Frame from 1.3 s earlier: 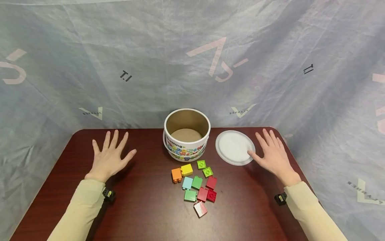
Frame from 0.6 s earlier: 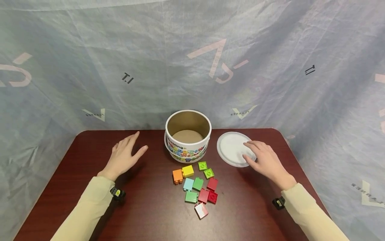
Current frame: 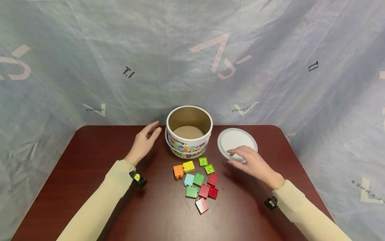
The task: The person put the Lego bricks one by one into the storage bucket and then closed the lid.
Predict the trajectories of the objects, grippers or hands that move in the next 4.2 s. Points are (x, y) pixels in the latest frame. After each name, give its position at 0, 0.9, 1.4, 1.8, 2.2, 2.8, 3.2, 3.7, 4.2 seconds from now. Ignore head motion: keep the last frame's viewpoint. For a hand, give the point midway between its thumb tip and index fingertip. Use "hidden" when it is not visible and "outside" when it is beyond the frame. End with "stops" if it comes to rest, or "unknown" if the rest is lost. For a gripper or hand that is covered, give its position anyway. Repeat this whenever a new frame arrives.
red square Lego brick: (213, 179) (213, 179) (213, 180) (214, 178) (214, 177) (215, 176) (215, 168) (218, 156) (216, 146)
left hand: (160, 126) (168, 120) stops
right hand: (229, 160) (216, 178) (215, 181) (216, 179) (216, 179) (217, 177) (219, 170) (221, 159) (219, 148)

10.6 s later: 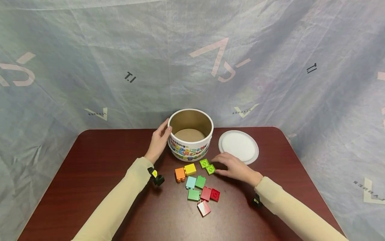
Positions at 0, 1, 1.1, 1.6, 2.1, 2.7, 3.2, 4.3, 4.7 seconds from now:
lime green Lego brick: (211, 169) (210, 170) (211, 170) (212, 168) (213, 164) (214, 153) (211, 144) (205, 129) (201, 126)
right hand: (214, 168) (213, 170) (213, 171) (215, 169) (215, 165) (216, 154) (214, 145) (208, 130) (205, 127)

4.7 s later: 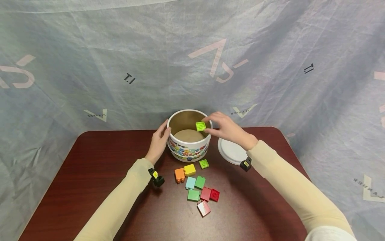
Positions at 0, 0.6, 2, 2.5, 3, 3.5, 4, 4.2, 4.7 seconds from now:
lime green Lego brick: (200, 126) (197, 122) (187, 120) (185, 121) hidden hidden hidden hidden hidden
right hand: (204, 127) (200, 122) (189, 120) (188, 121) (190, 120) (193, 120) (197, 122) (199, 124) (206, 128)

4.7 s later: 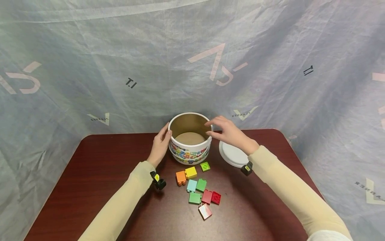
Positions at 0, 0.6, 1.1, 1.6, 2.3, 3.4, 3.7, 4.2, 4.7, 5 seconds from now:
red square Lego brick: (216, 198) (216, 198) (216, 198) (216, 198) (216, 198) (215, 194) (215, 192) (214, 191) stops
right hand: (207, 130) (214, 142) (217, 158) (218, 171) (220, 188) (216, 195) (216, 193) (215, 192) stops

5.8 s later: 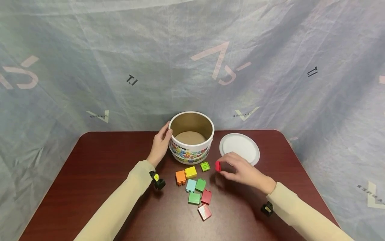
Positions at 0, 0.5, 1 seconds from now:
red square Lego brick: (218, 166) (220, 139) (212, 126)
right hand: (220, 169) (222, 143) (214, 129)

